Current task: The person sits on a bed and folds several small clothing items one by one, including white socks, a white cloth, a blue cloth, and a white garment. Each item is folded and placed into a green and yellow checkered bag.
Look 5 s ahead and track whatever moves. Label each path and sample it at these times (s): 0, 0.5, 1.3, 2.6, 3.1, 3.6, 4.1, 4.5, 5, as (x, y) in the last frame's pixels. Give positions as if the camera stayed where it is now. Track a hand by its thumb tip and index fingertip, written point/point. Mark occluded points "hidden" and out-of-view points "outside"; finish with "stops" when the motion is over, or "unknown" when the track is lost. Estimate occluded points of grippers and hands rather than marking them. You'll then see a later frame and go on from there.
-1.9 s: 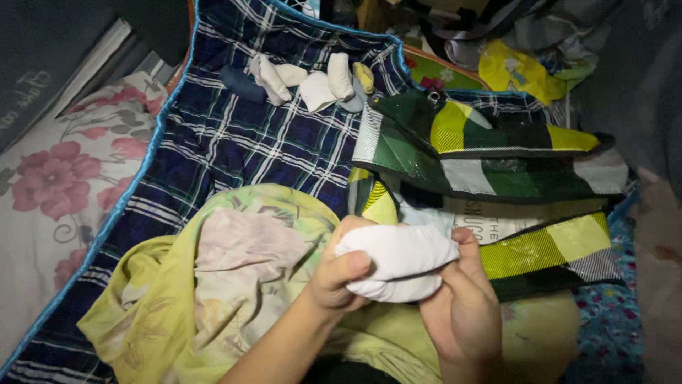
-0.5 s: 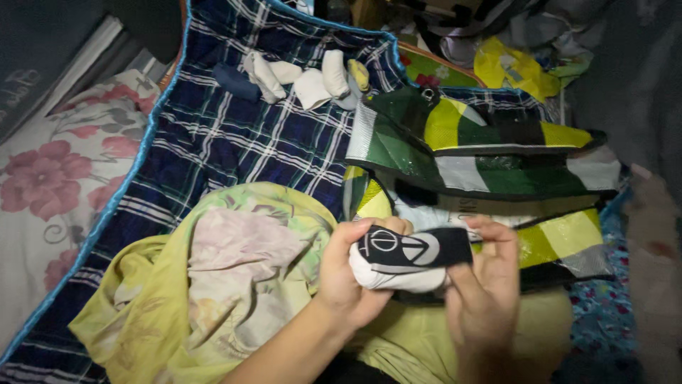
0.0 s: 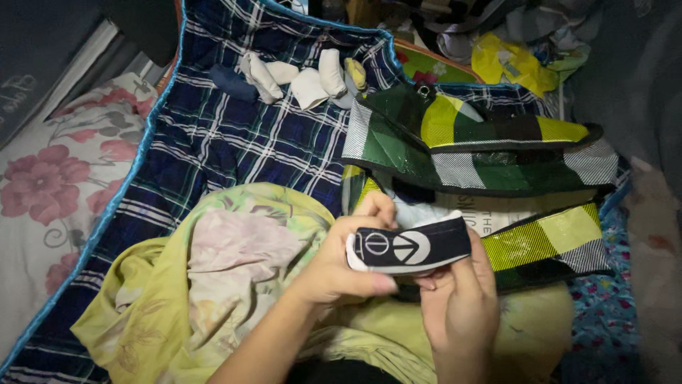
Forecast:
white underwear with black waistband: (408, 246) (394, 248) (424, 275) (478, 177) (458, 185) (454, 180) hidden hidden hidden
green and yellow checkered bag: (480, 190) (480, 190) (480, 190) (476, 192) (472, 190) (474, 191) (468, 179) stops
left hand: (390, 292)/(383, 261) (377, 208)/(374, 184) (385, 210)/(374, 247) (414, 140)/(428, 146) (414, 141)/(424, 155) (416, 150)/(421, 162) (357, 156)/(390, 163) (279, 120)/(304, 126) (268, 90)/(266, 86)
right hand: (455, 240)/(445, 226) (439, 246)/(407, 232) (510, 254)/(465, 263) (506, 191)/(511, 168) (455, 200)/(469, 176) (437, 188)/(449, 169) (399, 114)/(390, 87) (282, 18)/(274, 9) (321, 73)/(306, 72)

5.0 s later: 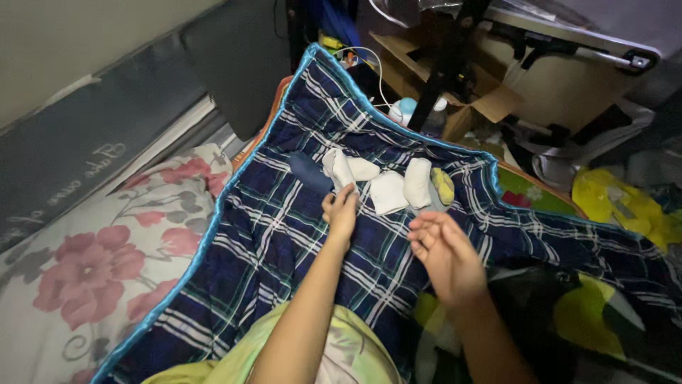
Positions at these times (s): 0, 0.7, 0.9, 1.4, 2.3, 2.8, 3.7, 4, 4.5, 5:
white underwear with grey waistband: (340, 173) (390, 215) (409, 240) outside outside outside outside outside outside (672, 375)
left hand: (354, 196)/(351, 188) (373, 208)/(370, 204) (381, 242)/(381, 239) outside outside outside outside outside outside outside
right hand: (447, 227)/(425, 217) (430, 233)/(440, 211) (414, 241)/(431, 215) outside outside outside outside outside unknown

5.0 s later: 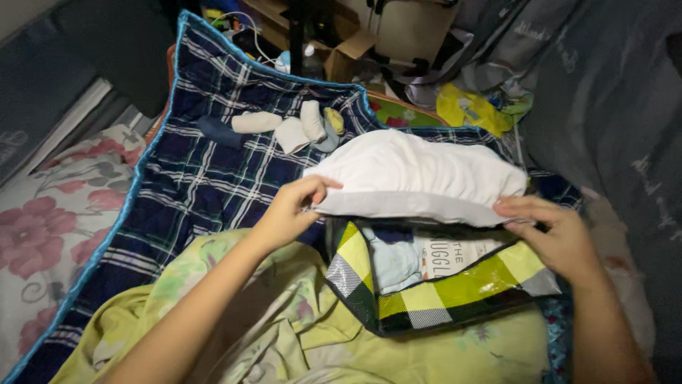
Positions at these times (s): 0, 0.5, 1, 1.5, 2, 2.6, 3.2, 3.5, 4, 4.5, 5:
white underwear with grey waistband: (416, 179) (407, 178) (410, 177) (409, 178) (401, 173) (398, 168) (391, 172) (386, 181) (383, 188) (383, 187) (386, 199)
left hand: (317, 213)/(309, 202) (319, 192)/(304, 187) (337, 204)/(334, 186) (336, 189)/(328, 191) (353, 192)/(365, 175) (367, 204)/(380, 181) (352, 205)/(372, 189) (346, 208)/(365, 194) (357, 194)/(355, 188) (378, 214)/(387, 195) (392, 224)/(387, 218)
right hand: (509, 227)/(500, 210) (507, 208)/(499, 209) (481, 229)/(483, 201) (491, 205)/(495, 205) (472, 193)/(472, 182) (449, 202)/(440, 181) (426, 215)/(423, 203) (434, 211)/(426, 198) (424, 218)/(418, 205) (425, 227)/(427, 200) (434, 233)/(444, 202)

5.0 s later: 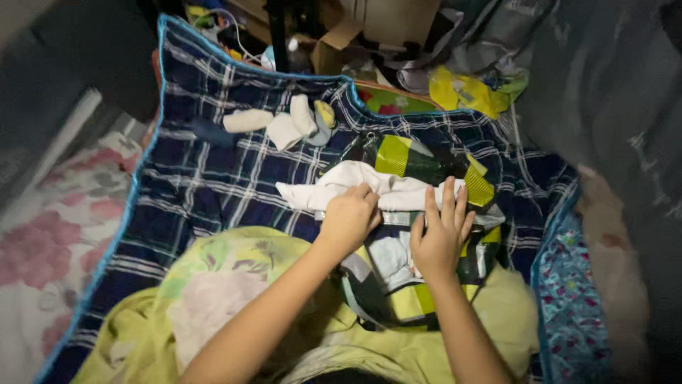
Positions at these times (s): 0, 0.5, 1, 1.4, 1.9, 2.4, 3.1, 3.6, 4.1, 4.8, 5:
white underwear with grey waistband: (370, 189) (412, 198) (412, 236) (400, 228) (402, 235) (401, 238) (391, 248) (393, 245) (411, 264) (427, 249) (424, 248)
left hand: (377, 213)/(371, 207) (388, 185)/(390, 206) (403, 218)/(414, 214) (383, 221)/(400, 219) (393, 241)/(407, 226) (394, 253)/(407, 239) (383, 228)/(395, 229) (377, 215)/(401, 219) (397, 230)/(410, 214) (403, 259)/(405, 255) (397, 271)/(410, 242)
right hand: (418, 219)/(426, 188) (402, 239)/(410, 227) (402, 282)/(395, 269) (397, 267)/(403, 254) (432, 225)/(432, 215) (408, 197)/(427, 175) (390, 274)/(395, 259) (431, 259)/(426, 247) (414, 272)/(416, 251) (424, 253)/(452, 229) (449, 252)/(452, 231)

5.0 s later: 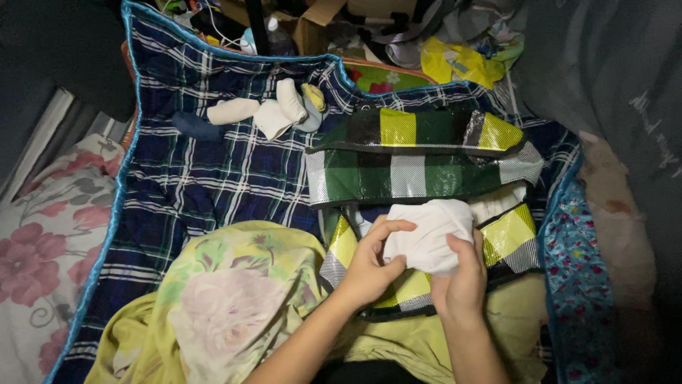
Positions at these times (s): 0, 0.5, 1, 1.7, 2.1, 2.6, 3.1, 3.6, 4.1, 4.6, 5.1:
white underwear with grey waistband: (428, 236) (415, 238) (367, 245) (367, 256) (382, 265) (361, 262) (403, 261) (361, 265) (359, 260) (363, 254) (368, 243)
left hand: (402, 263)/(413, 232) (400, 253)/(405, 226) (360, 246)/(365, 218) (329, 234)/(352, 229) (331, 238)/(372, 231) (316, 237)/(357, 231) (380, 269)/(395, 237) (353, 231)/(371, 230) (313, 218)/(331, 235) (350, 272)/(337, 258) (350, 246)/(326, 201)
right hand: (454, 238)/(455, 214) (421, 246)/(429, 234) (380, 276)/(374, 239) (397, 245)/(417, 224) (429, 232)/(419, 227) (400, 258)/(400, 230) (453, 231)/(435, 215) (358, 318)/(374, 299) (407, 257)/(400, 238) (403, 261)/(399, 235) (412, 253)/(390, 234)

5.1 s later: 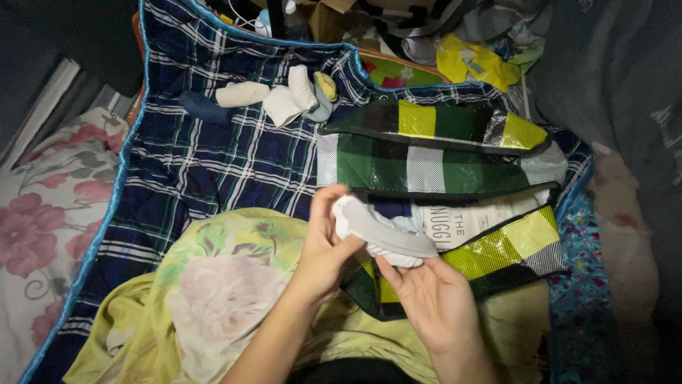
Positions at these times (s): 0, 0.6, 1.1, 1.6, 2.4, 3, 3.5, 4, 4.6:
white underwear with grey waistband: (384, 234) (390, 254) (398, 267) (399, 278) (409, 274) (382, 255) (388, 238) (381, 235) hidden
left hand: (367, 235)/(345, 188) (354, 214)/(371, 214) (351, 245)/(354, 270) (361, 247)/(363, 246) (351, 210)/(343, 161) (352, 226)/(346, 173) (353, 224)/(363, 197) (318, 204)/(325, 187) (290, 156)/(292, 149)
right hand: (426, 248)/(404, 228) (431, 245)/(409, 240) (445, 231)/(422, 237) (436, 261)/(422, 245) (417, 291)/(415, 263) (380, 262)/(376, 244) (386, 231)/(391, 217) (334, 123)/(337, 121) (315, 146)/(312, 137)

